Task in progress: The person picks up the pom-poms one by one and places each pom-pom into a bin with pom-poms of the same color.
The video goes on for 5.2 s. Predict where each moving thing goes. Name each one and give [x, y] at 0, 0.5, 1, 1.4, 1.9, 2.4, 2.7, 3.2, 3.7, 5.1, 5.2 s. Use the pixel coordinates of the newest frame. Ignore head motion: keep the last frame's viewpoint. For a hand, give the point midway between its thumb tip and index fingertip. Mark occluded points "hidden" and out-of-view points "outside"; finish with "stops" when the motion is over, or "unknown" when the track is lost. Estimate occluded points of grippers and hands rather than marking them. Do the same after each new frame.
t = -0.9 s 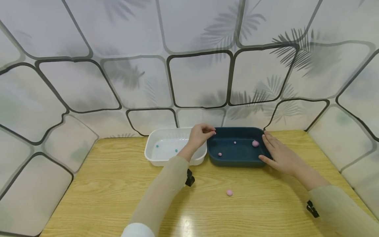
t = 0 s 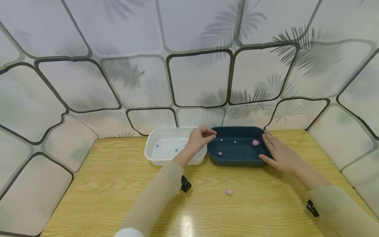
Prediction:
medium pink pom-pom: [230, 192] [230, 192] [230, 192] [230, 192] [230, 192] [230, 192] [230, 192] [230, 191] [231, 190] [234, 176] [234, 174]
left hand: [216, 135] [222, 147] [227, 160] [228, 172] [230, 182] [232, 189] [232, 190] [232, 191] [232, 190] [236, 177] [236, 175]

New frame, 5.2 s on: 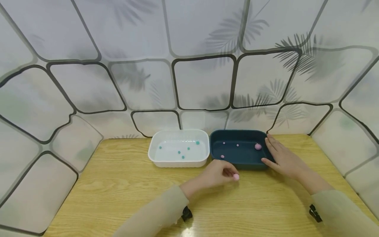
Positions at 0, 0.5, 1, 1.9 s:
medium pink pom-pom: [236, 176] [236, 162] [228, 147] [219, 136]
left hand: [238, 178] [238, 163] [230, 148] [220, 136]

